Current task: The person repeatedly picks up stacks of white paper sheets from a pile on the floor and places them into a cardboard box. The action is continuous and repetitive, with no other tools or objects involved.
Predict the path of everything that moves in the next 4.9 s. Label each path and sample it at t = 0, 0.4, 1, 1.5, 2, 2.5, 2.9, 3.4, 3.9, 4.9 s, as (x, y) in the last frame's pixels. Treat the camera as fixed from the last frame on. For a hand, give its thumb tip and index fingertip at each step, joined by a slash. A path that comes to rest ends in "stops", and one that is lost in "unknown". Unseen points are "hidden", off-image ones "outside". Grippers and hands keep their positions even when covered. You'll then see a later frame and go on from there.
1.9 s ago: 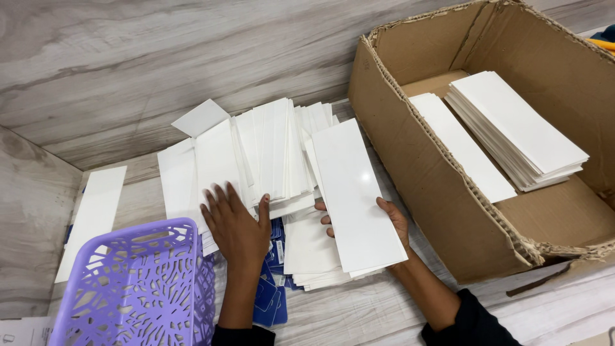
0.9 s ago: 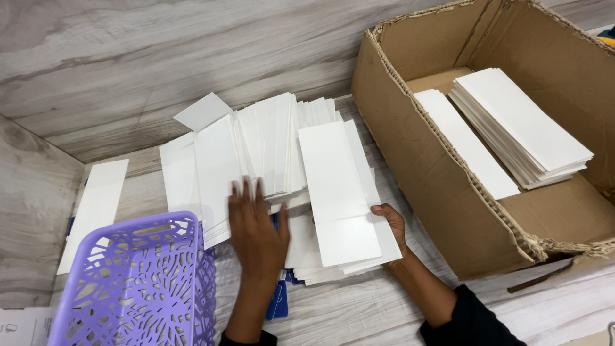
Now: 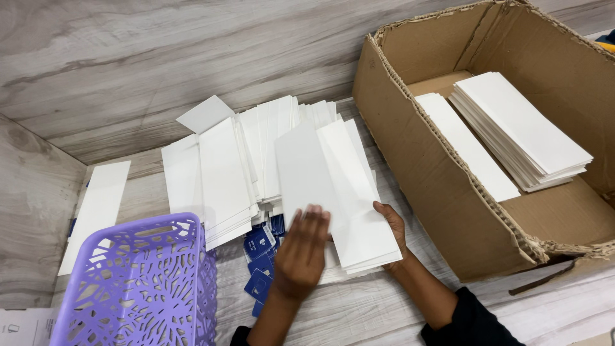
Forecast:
left hand: (327, 231)/(328, 214) (339, 239)/(325, 210) (310, 221)/(305, 204) (344, 240)/(330, 214) (261, 216)/(254, 198) (373, 267)/(375, 249) (280, 218)/(255, 196) (274, 220)/(276, 201) (375, 267)/(368, 244) (290, 224)/(290, 204)

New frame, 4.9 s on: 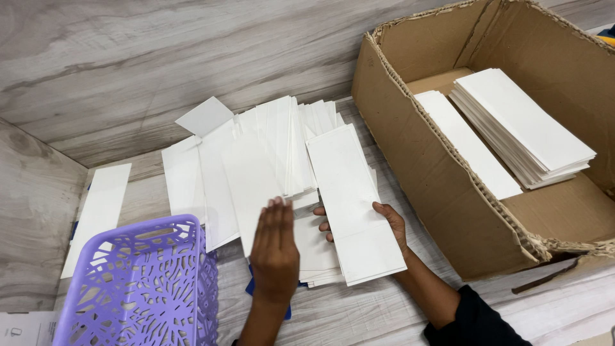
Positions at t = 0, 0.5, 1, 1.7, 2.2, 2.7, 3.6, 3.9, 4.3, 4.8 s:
stack of white paper sheets: (356, 204) (352, 203) (346, 172) (346, 100) (473, 66) (468, 136) (460, 152) (451, 153) (448, 155) (454, 154)
left hand: (289, 224)/(288, 204) (362, 249)/(344, 218) (326, 221)/(307, 191) (339, 162)/(311, 126) (474, 80)/(460, 53) (468, 109)/(460, 114) (455, 72)/(430, 74) (430, 91)/(410, 93) (435, 87)/(416, 95) (445, 95)/(421, 99)
right hand: (377, 205)/(331, 201) (365, 214)/(344, 210) (351, 222)/(358, 181) (344, 170)/(404, 102) (459, 70)/(464, 81) (448, 144)/(483, 137) (437, 168)/(478, 142) stops

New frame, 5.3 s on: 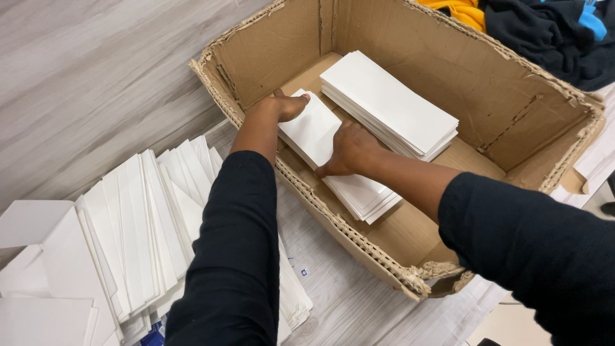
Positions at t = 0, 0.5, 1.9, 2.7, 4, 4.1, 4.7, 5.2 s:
stack of white paper sheets: (338, 154) (348, 154) (339, 148) (316, 162) stops
stack of white paper sheets: hidden hidden hidden hidden (215, 279) (214, 278) (225, 264) (225, 282)
left hand: (308, 96)/(272, 84) (316, 102)/(291, 107) (306, 80)/(280, 79) (115, 300)/(55, 302) outside/(90, 339) (94, 333)/outside (171, 341)/(170, 327) outside/(85, 329)
right hand: (318, 178)/(350, 139) (352, 198)/(341, 112) (390, 172)/(340, 130) (200, 311)/(195, 290) (227, 285)/(192, 279) (226, 283)/(192, 276) (239, 267)/(221, 261) (235, 281)/(200, 272)

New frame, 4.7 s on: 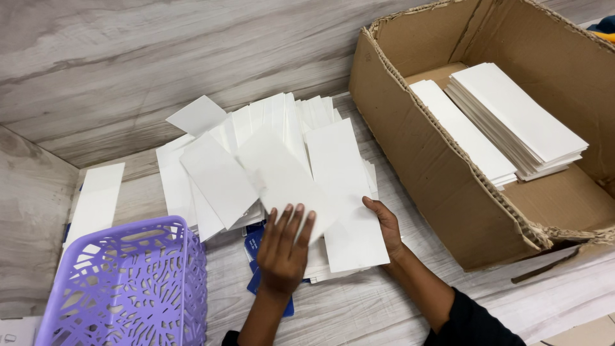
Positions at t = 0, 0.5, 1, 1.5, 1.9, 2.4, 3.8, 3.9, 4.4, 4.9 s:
stack of white paper sheets: (347, 195) (355, 201) (353, 201) (352, 205) (351, 203) (351, 202) (353, 203) (355, 203) stops
left hand: (305, 226)/(312, 213) (281, 215)/(256, 191) (283, 218)/(289, 203) (356, 279)/(353, 245) (247, 209)/(231, 192) (289, 220)/(292, 204) (308, 227)/(308, 214) (335, 239)/(335, 227) (296, 219)/(284, 200) (249, 211)/(242, 197)
right hand: (366, 195)/(337, 196) (371, 198)/(329, 192) (370, 199)/(333, 197) (370, 209)/(326, 194) (366, 208)/(324, 193) (367, 205)/(329, 201) (369, 201)/(341, 199) (368, 199)/(350, 202) (368, 200)/(349, 202) (373, 199)/(325, 189)

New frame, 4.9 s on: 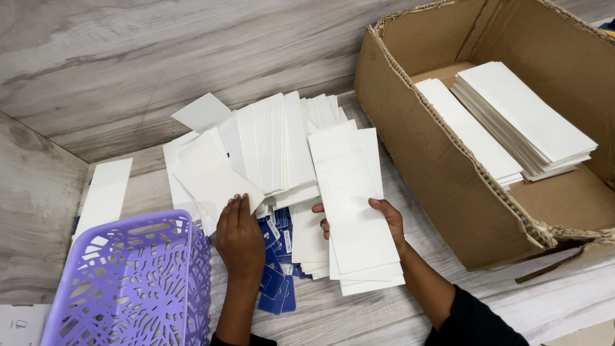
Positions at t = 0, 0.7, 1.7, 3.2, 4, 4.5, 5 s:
stack of white paper sheets: (357, 208) (352, 206) (353, 207) (310, 148) (481, 34) (459, 119) (457, 137)
left hand: (251, 211)/(243, 197) (356, 263)/(352, 240) (323, 236)/(326, 227) (313, 198)/(281, 173) (502, 66)/(468, 32) (466, 79)/(419, 74) (456, 70)/(436, 72)
right hand: (373, 199)/(325, 189) (371, 206)/(327, 193) (365, 199)/(347, 203) (323, 193)/(334, 157) (472, 60)/(489, 65) (443, 134)/(480, 115) (437, 164)/(482, 123)

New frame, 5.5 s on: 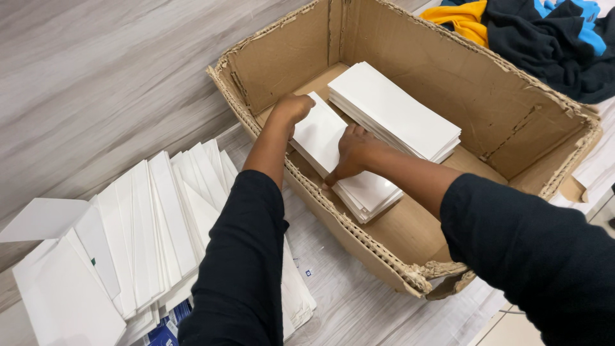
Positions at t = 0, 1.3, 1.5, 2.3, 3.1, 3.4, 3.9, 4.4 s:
white paper sheet: hidden hidden hidden outside (74, 342) (182, 324) (191, 309) (221, 280)
white paper sheet: hidden hidden hidden hidden outside outside (41, 329) (134, 324)
left hand: (314, 102)/(301, 106) (318, 106)/(296, 112) (309, 102)/(280, 97) (164, 284)/(139, 267) (155, 342)/(146, 323) outside (108, 343)/(78, 331) outside
right hand: (326, 188)/(354, 128) (331, 188)/(353, 118) (328, 185)/(353, 113) (221, 300)/(224, 260) (221, 292)/(203, 287) (236, 291)/(201, 294) (241, 276)/(198, 280) (253, 259)/(224, 258)

